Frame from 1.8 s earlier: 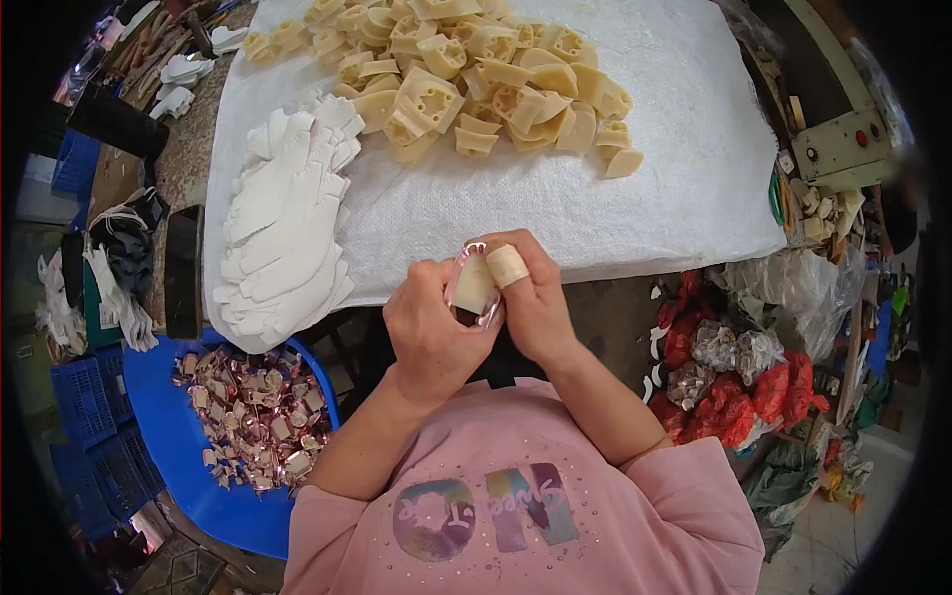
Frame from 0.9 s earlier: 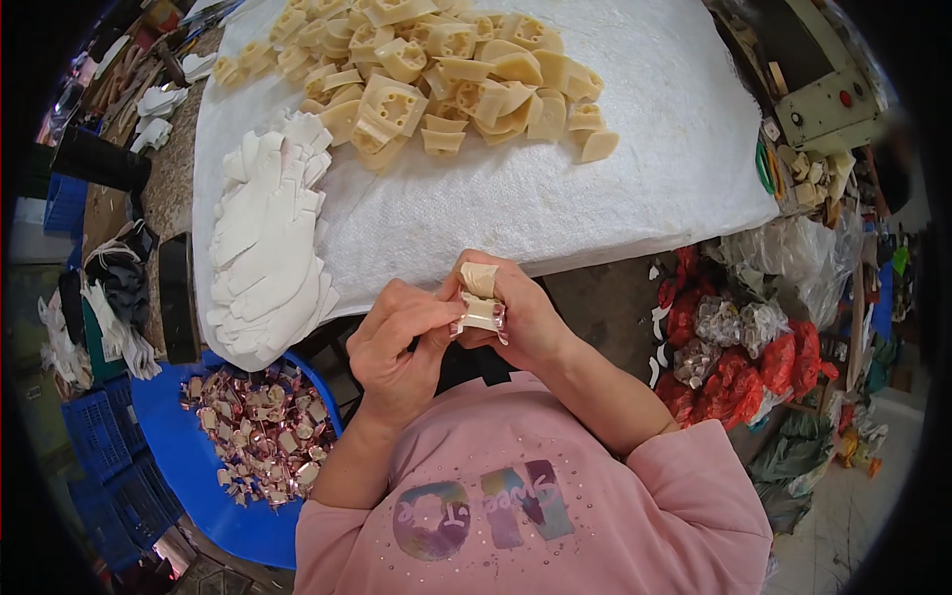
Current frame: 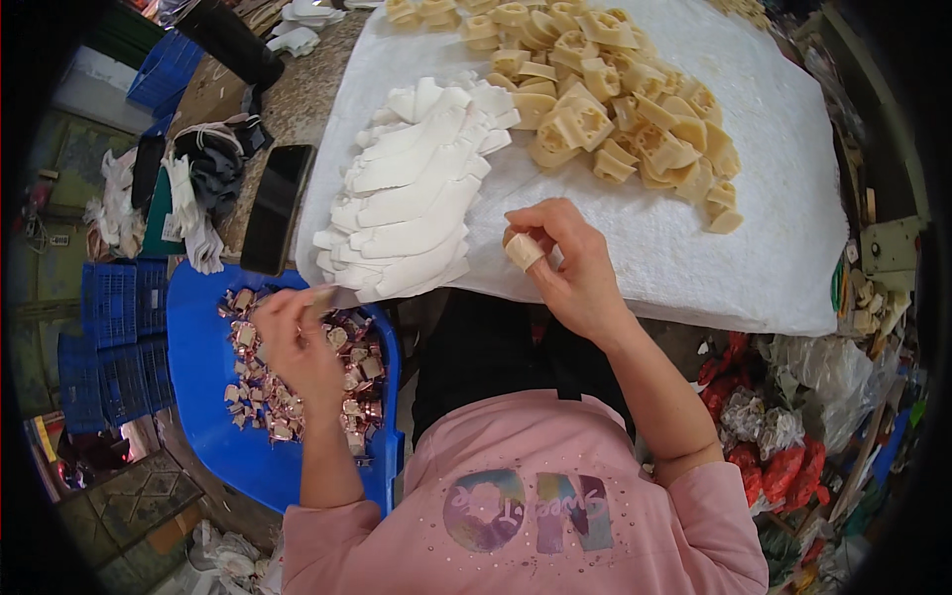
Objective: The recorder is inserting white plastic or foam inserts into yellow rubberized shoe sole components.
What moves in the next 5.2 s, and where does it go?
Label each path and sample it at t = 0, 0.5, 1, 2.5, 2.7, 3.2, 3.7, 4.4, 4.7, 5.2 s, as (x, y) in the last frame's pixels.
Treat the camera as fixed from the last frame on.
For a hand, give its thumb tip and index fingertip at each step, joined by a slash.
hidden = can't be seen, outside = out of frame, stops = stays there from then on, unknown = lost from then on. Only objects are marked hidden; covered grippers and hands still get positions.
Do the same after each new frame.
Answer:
white strip with pink foil face: hidden hidden hidden hidden hidden hidden hidden (668, 239) (558, 293) (542, 254)
yellow plastic heel block: (724, 222) (724, 222) (724, 222) (724, 222) (724, 222) (724, 222) (724, 222) (724, 222) (724, 222) (700, 247)
left hand: (311, 304)/(310, 293) (323, 295)/(309, 267) (383, 270)/(361, 233) (371, 263)/(358, 227) (377, 258)/(370, 227) (373, 248)/(371, 223) (383, 251)/(374, 225) (358, 270)/(364, 235) (540, 300)/(562, 256) (535, 247)/(551, 235)
right hand: (519, 251)/(512, 223) (443, 246)/(421, 228) (425, 234)/(419, 229) (429, 270)/(405, 250) (423, 274)/(401, 256) (411, 266)/(399, 253) (424, 271)/(412, 253) (700, 254)/(692, 244) (573, 330)/(578, 309) (725, 240)/(728, 216)

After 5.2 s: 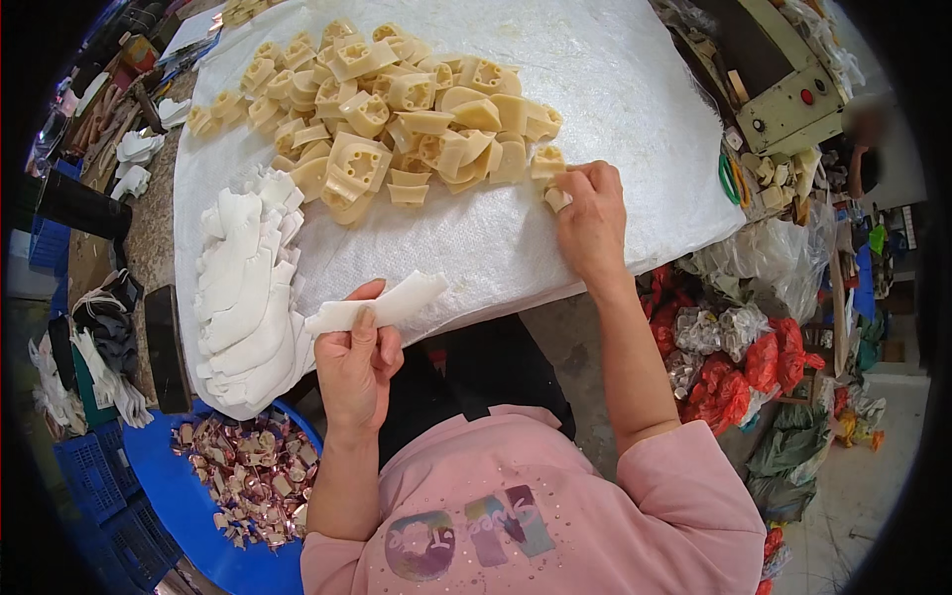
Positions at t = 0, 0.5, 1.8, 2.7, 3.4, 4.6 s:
white strip with pink foil face: (375, 308) (389, 306) (368, 348) (368, 340) (408, 346) (429, 339)
yellow plastic heel block: (539, 222) (528, 255) (409, 364) (393, 331) (417, 345) (420, 370)
yellow plastic heel block: (546, 162) (516, 205) (517, 216) stops
left hand: (362, 306)/(380, 284) (374, 309)/(389, 282) (362, 358)/(401, 322) (360, 347)/(370, 324) (401, 352)/(397, 330) (423, 381)/(411, 379)
right hand: (571, 199)/(562, 175) (555, 248)/(527, 216) (430, 352)/(414, 347) (427, 340)/(414, 336) (436, 348)/(419, 340) (465, 328)/(441, 319)

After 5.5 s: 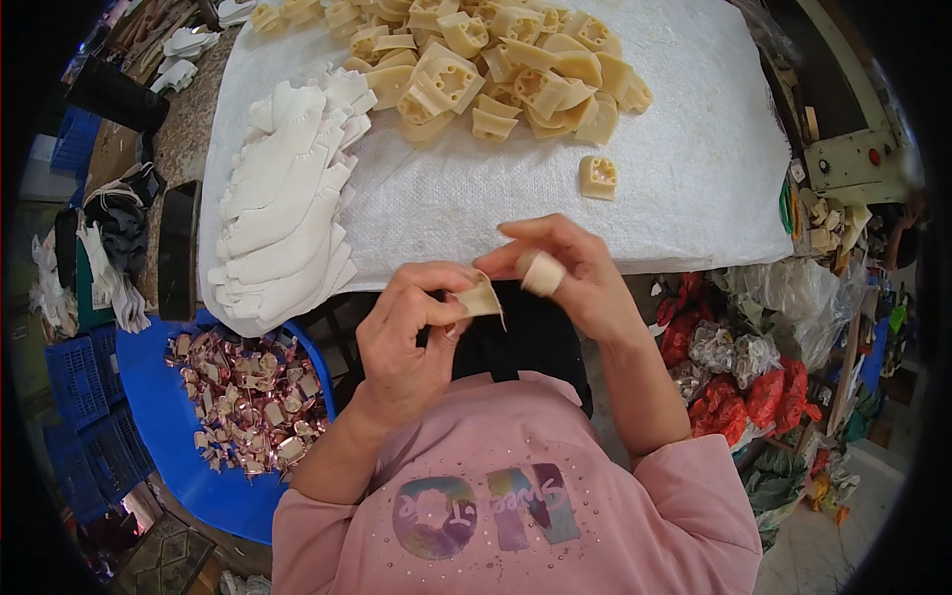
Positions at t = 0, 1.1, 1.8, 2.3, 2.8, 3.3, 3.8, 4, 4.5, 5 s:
white strip with pink foil face: (492, 295) (474, 272) (474, 297) (455, 280) (456, 274) (457, 268) (458, 261) (450, 270) (442, 257) (456, 273)
yellow plastic heel block: (476, 297) (480, 278) (492, 289) (470, 299) (495, 337) (480, 312) (465, 286) (466, 283) (448, 285) (459, 286)
left hand: (465, 308)/(457, 314) (480, 285)/(469, 278) (486, 326)/(487, 307) (460, 292)/(465, 238) (470, 334)/(477, 249) (450, 287)/(448, 232) (368, 281)/(452, 207) (442, 294)/(458, 220) (375, 269)/(442, 218) (506, 346)/(444, 226)
right hand: (514, 276)/(495, 244) (485, 286)/(492, 267) (499, 302)/(488, 236) (478, 314)/(477, 270) (471, 310)/(470, 310) (476, 307)/(445, 270) (514, 274)/(456, 241) (501, 281)/(452, 245) (487, 290)/(441, 248) (460, 295)/(474, 270)

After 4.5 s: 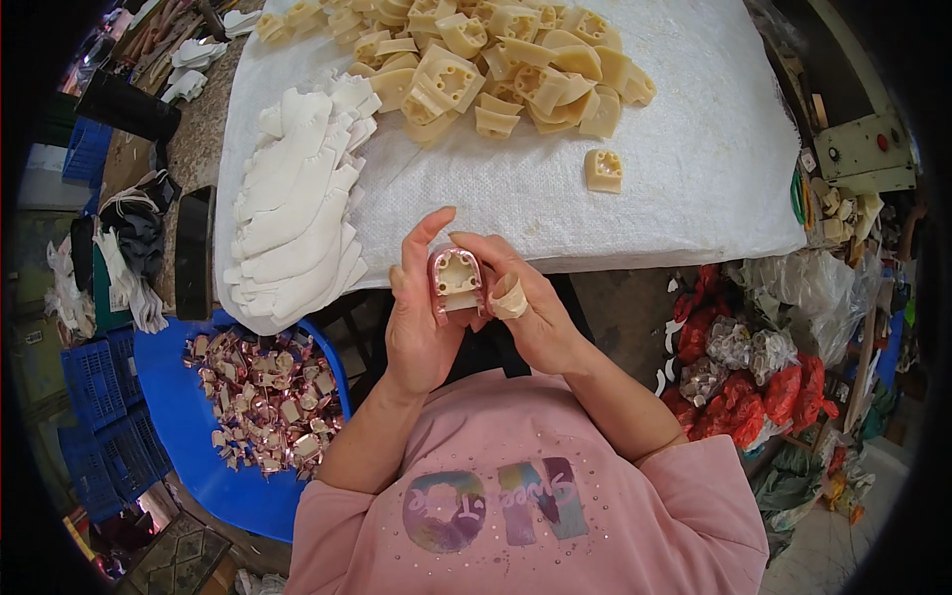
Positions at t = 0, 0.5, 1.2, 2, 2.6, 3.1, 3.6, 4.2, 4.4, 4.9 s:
white strip with pink foil face: (451, 253) (464, 268) (473, 316) (477, 257) (347, 285) hidden hidden hidden hidden hidden
yellow plastic heel block: (457, 280) (467, 280) (475, 292) (471, 279) (337, 304) hidden hidden hidden hidden hidden
white strip with pink foil face: hidden hidden hidden hidden hidden hidden hidden (396, 247) (416, 235) (427, 240)
left hand: (385, 264)/(451, 215) (512, 338)/(452, 222) (495, 304)/(471, 258) (494, 272)/(455, 252) (360, 301)/(312, 286) (227, 355)/(201, 344) (383, 259)/(375, 223) (395, 253)/(430, 219) (404, 237)/(433, 209) (399, 237)/(441, 214)
right hand: (494, 284)/(451, 244) (469, 289)/(484, 266) (487, 262)/(492, 265) (492, 248)/(468, 238) (453, 226)/(432, 202) (373, 179)/(359, 148) (362, 209)/(346, 198) (501, 268)/(489, 240) (604, 202)/(603, 166) (631, 202)/(613, 156)

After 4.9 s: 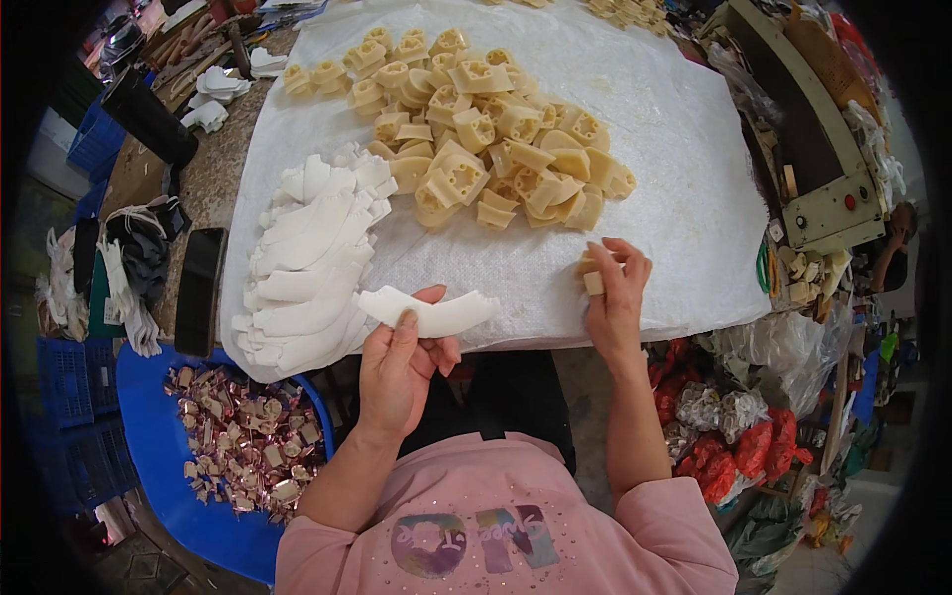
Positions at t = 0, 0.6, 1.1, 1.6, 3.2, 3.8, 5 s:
yellow plastic heel block: (589, 268) (469, 359) (463, 352) (453, 339) (475, 378) (483, 373) (480, 368)
white strip with pink foil face: (428, 315) (430, 329) (421, 342) (427, 339) (467, 378) (496, 344) (487, 355)
left hand: (405, 311)/(441, 293) (412, 335)/(460, 312) (424, 346)/(456, 320) (420, 341)/(433, 326) (476, 378)/(470, 373) (460, 385)/(469, 382) (466, 373)/(465, 380)
right hand: (606, 286)/(594, 246) (477, 355)/(484, 343) (479, 354)/(474, 337) (483, 359)/(473, 349) (484, 386)/(473, 377) (527, 348)/(505, 335) (486, 373)/(474, 331)

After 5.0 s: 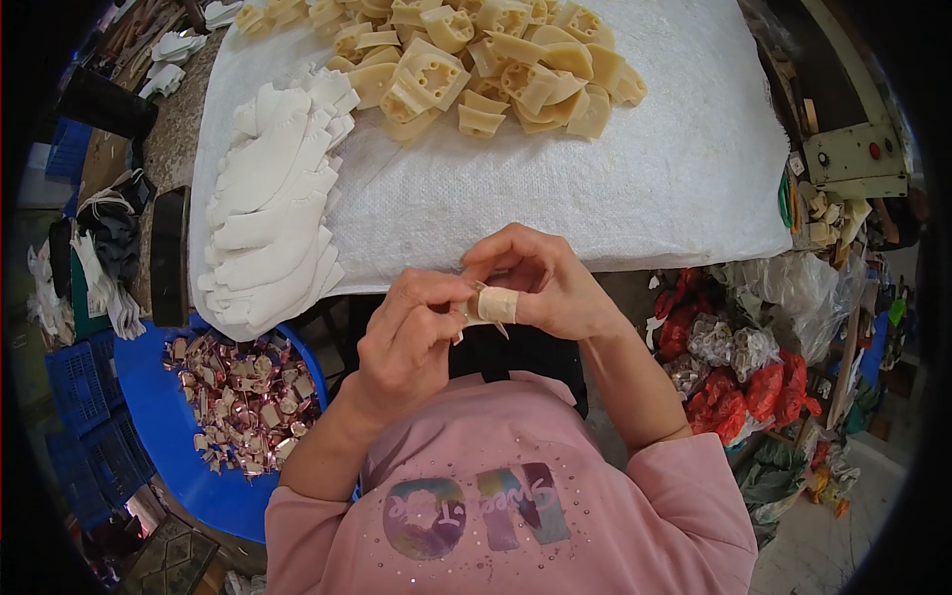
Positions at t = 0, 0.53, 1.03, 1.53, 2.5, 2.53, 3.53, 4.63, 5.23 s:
yellow plastic heel block: (470, 305) (478, 287) (468, 281) (467, 289) (453, 305) (450, 302) (459, 286) stops
white strip with pink foil face: (478, 289) (470, 276) (489, 290) (445, 312) (459, 288) (457, 285) (444, 280) (465, 316) (475, 259)
left hand: (455, 312)/(451, 321) (469, 294)/(461, 278) (466, 298)/(452, 287) (430, 292)/(458, 228) (424, 290)/(422, 232) (420, 282)/(415, 226) (471, 311)/(441, 219) (475, 313)/(460, 261) (486, 290)/(447, 273)
right hand: (477, 311)/(461, 261) (486, 285)/(478, 264) (517, 292)/(500, 255) (477, 309)/(475, 227) (456, 308)/(424, 287) (456, 308)/(423, 286) (469, 270)/(440, 253) (475, 252)/(480, 265) (487, 269)/(455, 262)

